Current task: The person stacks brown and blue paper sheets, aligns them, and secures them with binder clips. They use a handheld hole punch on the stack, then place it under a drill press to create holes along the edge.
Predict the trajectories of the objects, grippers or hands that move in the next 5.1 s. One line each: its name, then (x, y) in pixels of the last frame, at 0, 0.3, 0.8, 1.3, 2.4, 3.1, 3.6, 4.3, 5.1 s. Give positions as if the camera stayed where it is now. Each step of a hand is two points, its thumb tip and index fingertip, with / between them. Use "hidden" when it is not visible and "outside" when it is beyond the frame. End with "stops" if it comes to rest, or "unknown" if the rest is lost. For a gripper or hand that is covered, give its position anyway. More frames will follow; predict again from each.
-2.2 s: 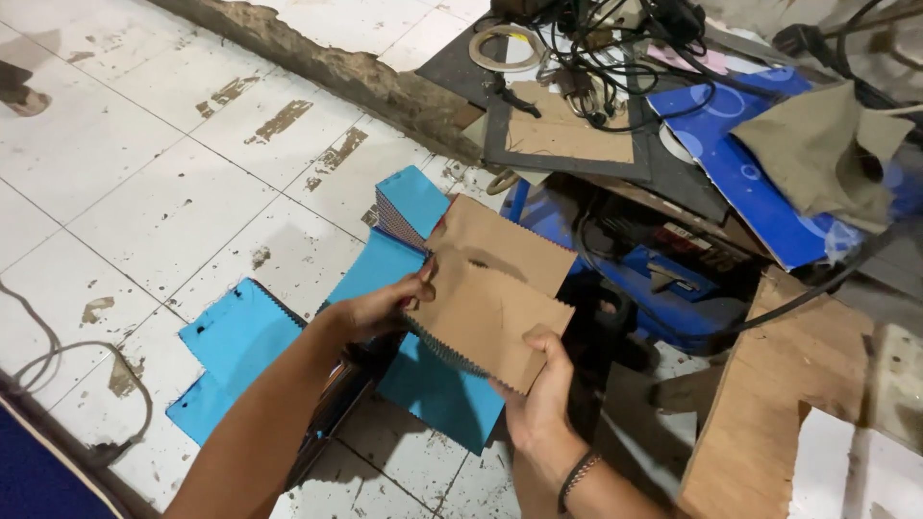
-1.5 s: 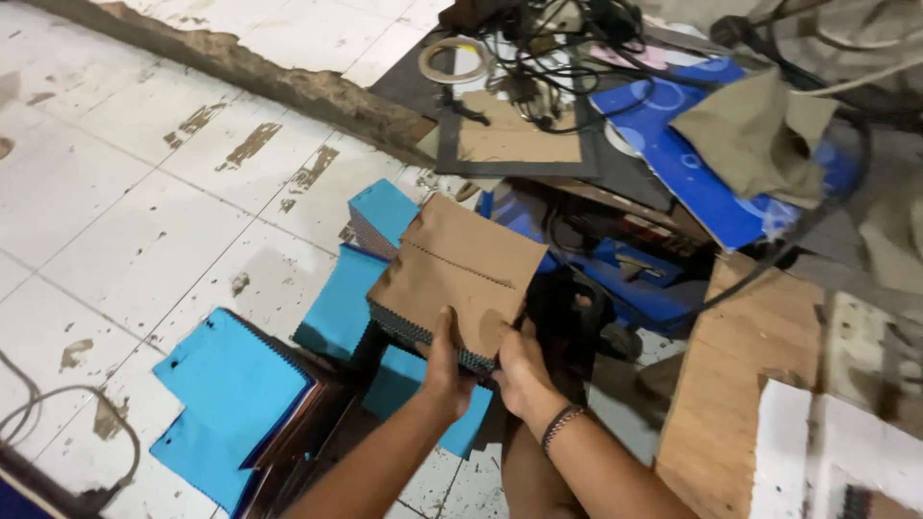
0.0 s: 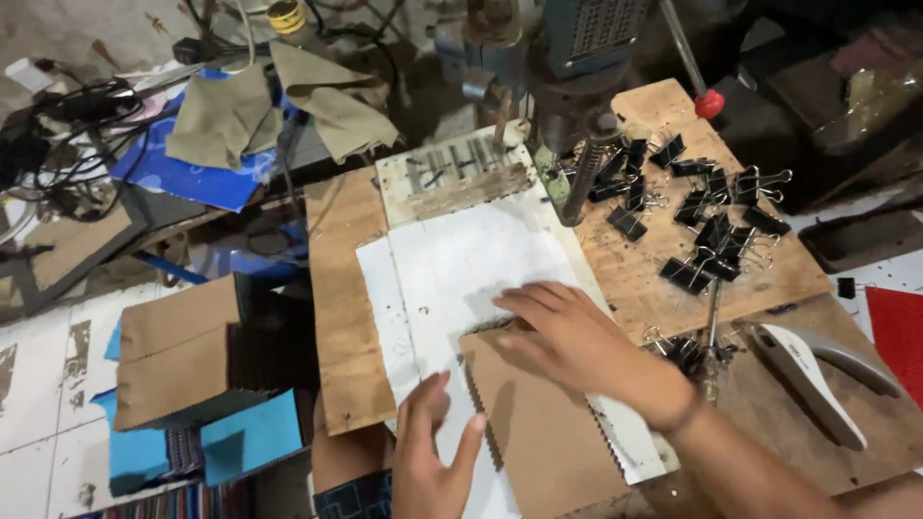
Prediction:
brown-topped stack of zigzag-edged sheets: (545, 425) (546, 445) (524, 396) (528, 369) (517, 373) (522, 385) (536, 392) (536, 415) (512, 409)
gray handheld hole punch: (815, 372) (815, 372) (815, 372) (815, 372) (815, 372) (815, 372) (799, 362) (560, 370) (497, 350)
left hand: (476, 422)/(447, 378) (492, 435)/(432, 371) (531, 439)/(503, 397) (525, 416)/(483, 390) (511, 485)/(501, 463) (521, 488)/(514, 474) (488, 365)/(473, 339) (457, 352)/(460, 333) (454, 346)/(455, 341)
right hand: (507, 348)/(502, 306) (512, 385)/(516, 374) (528, 468)/(495, 415) (581, 396)/(566, 370) (590, 479)/(561, 436) (633, 429)/(640, 389) (822, 366)/(817, 330) (561, 390)/(547, 341) (496, 371)/(501, 336)

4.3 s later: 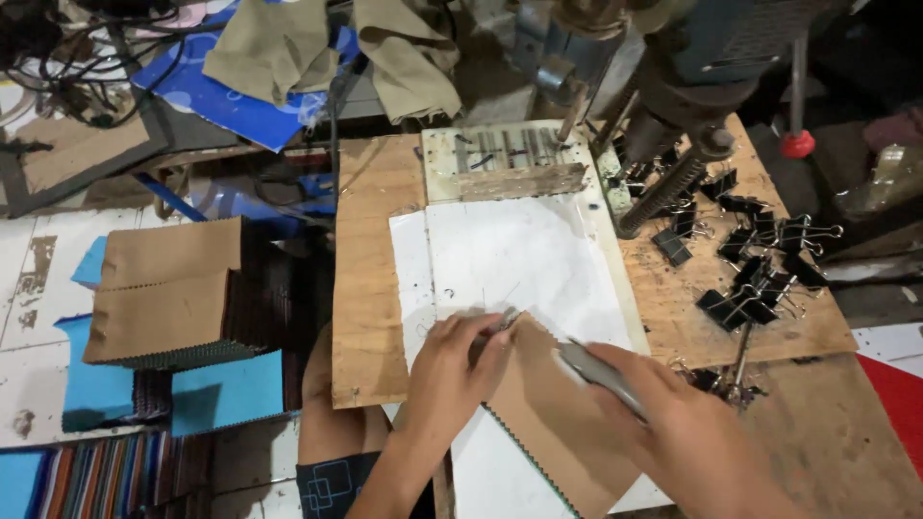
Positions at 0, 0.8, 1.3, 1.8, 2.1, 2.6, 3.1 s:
brown-topped stack of zigzag-edged sheets: (560, 418) (533, 408) (531, 408) (539, 419) (539, 419) (556, 418) (565, 377)
gray handheld hole punch: (603, 378) (524, 343) (523, 346) (595, 362) (648, 373) (736, 392) (758, 403)
left hand: (501, 341)/(502, 321) (493, 333)/(493, 329) (484, 332)/(490, 331) (565, 332)/(555, 349) (560, 328)/(551, 335) (489, 393)/(491, 344) (482, 337)/(512, 290)
right hand: (606, 399)/(596, 346) (531, 367)/(537, 332) (528, 373)/(514, 322) (554, 381)/(565, 377) (552, 373)/(547, 352) (744, 357)/(735, 332) (754, 402)/(766, 358)

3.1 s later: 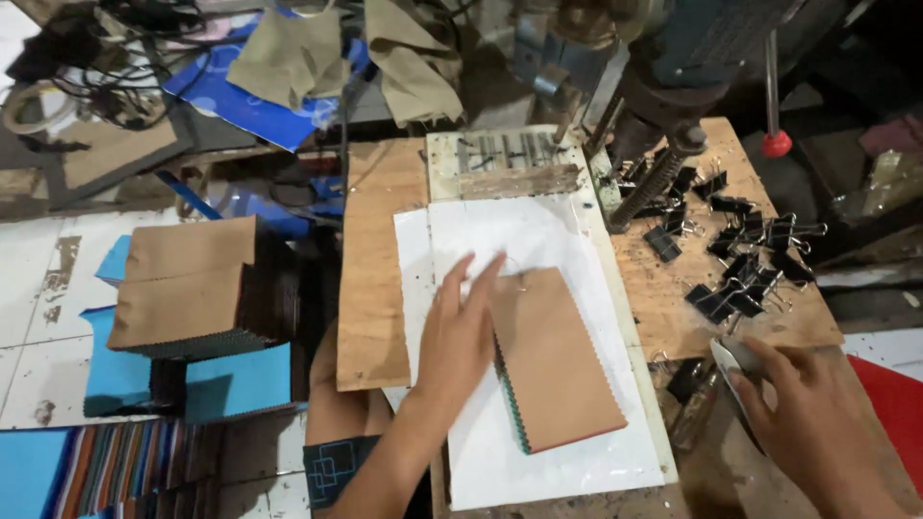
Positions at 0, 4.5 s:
brown-topped stack of zigzag-edged sheets: (555, 358) (461, 397)
left hand: (477, 317)/(504, 271) (170, 406)/(158, 386)
right hand: (735, 381)/(746, 340) (562, 420)/(575, 426)

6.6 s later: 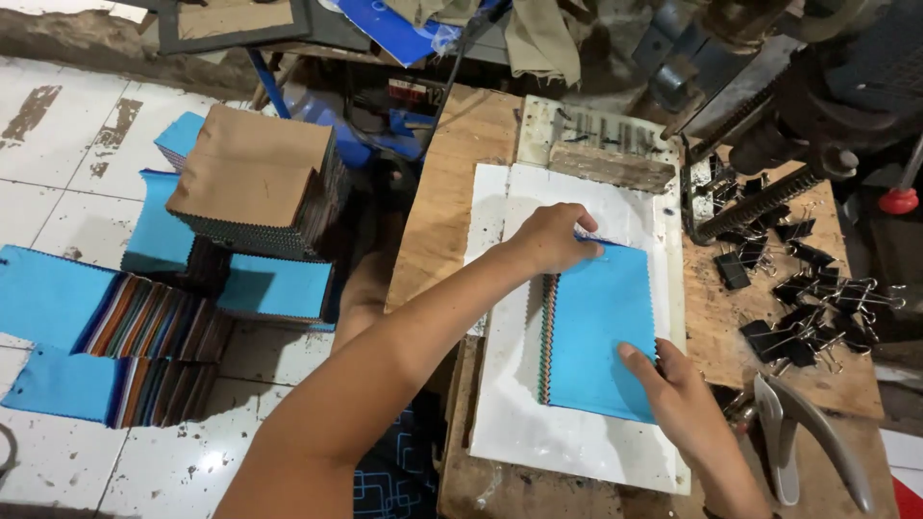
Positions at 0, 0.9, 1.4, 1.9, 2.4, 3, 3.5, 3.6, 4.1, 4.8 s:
blue-topped stack of multicolored sheets: (601, 329) (609, 334) (613, 333) (615, 331) (617, 330) (620, 323) (621, 323) (621, 323) (613, 317) (610, 317)
left hand: (601, 249)/(593, 232) (592, 249)/(594, 242) (598, 246)/(600, 240) (586, 262)/(546, 246) (598, 279)/(552, 239) (577, 305)/(548, 271) (536, 347)/(530, 312) (542, 387)/(535, 359) (568, 417)/(576, 399) (562, 402)/(558, 383)
right hand: (625, 343)/(663, 341) (654, 373)/(652, 371) (657, 377)/(651, 387) (660, 293)/(662, 285) (656, 291)/(660, 272) (687, 325)/(677, 296) (632, 418)/(648, 362) (626, 428)/(635, 391) (631, 396)/(620, 384) (621, 401)/(613, 387)

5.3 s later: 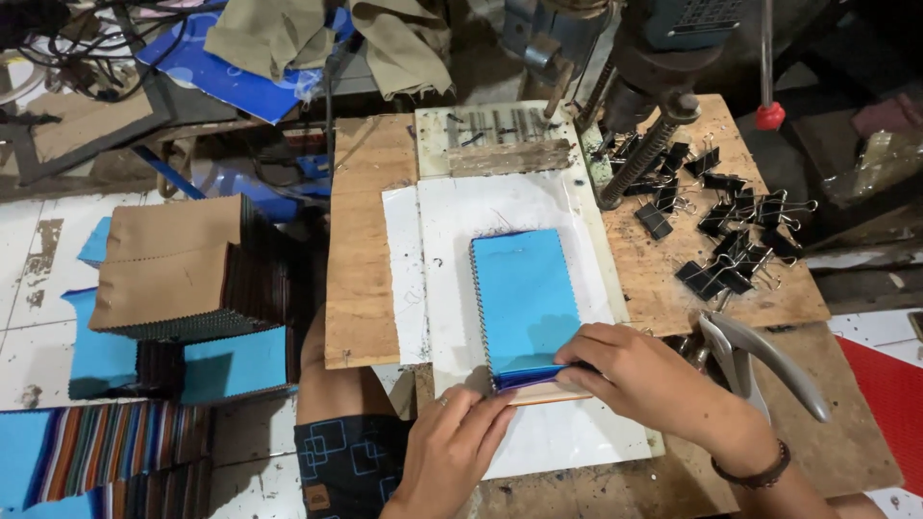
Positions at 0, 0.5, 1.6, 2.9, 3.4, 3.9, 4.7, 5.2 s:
black binder clip: (697, 280) (697, 280) (697, 280) (697, 280) (697, 280) (697, 280) (692, 282) (603, 369)
left hand: (510, 412)/(508, 389) (508, 413)/(510, 393) (495, 415)/(493, 396) (483, 390)/(499, 414) (477, 391)/(499, 403) (488, 384)/(514, 396) (511, 386)/(503, 421) (509, 379)/(505, 410)
right hand: (565, 376)/(560, 364) (557, 290)/(557, 275) (540, 394)/(533, 365) (528, 404)/(531, 370) (541, 391)/(542, 369) (546, 378)/(540, 346) (711, 279)/(731, 292) (628, 388)/(654, 403)

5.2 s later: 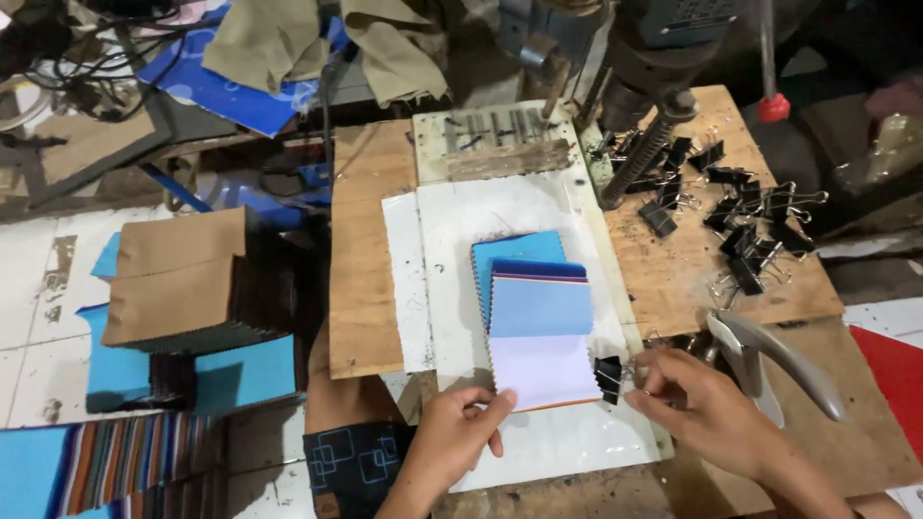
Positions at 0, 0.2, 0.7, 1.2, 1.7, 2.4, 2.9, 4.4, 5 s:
black binder clip: (609, 378) (625, 390) (528, 496) (518, 443) (554, 410) (569, 413) stops
left hand: (512, 391)/(509, 423) (514, 392)/(513, 422) (517, 396)/(513, 428) (523, 400)/(504, 433) (522, 398)/(503, 437) (519, 401)/(498, 412) (512, 314)/(484, 273) (508, 396)/(512, 374) (508, 294)/(477, 264)
right hand: (634, 398)/(661, 412) (633, 422)/(637, 355) (549, 508)/outside (534, 458)/(535, 472) (560, 429)/(552, 444) (568, 420)/(558, 432) (588, 306)/(599, 259) (606, 383)/(596, 370) (606, 279)/(589, 254)

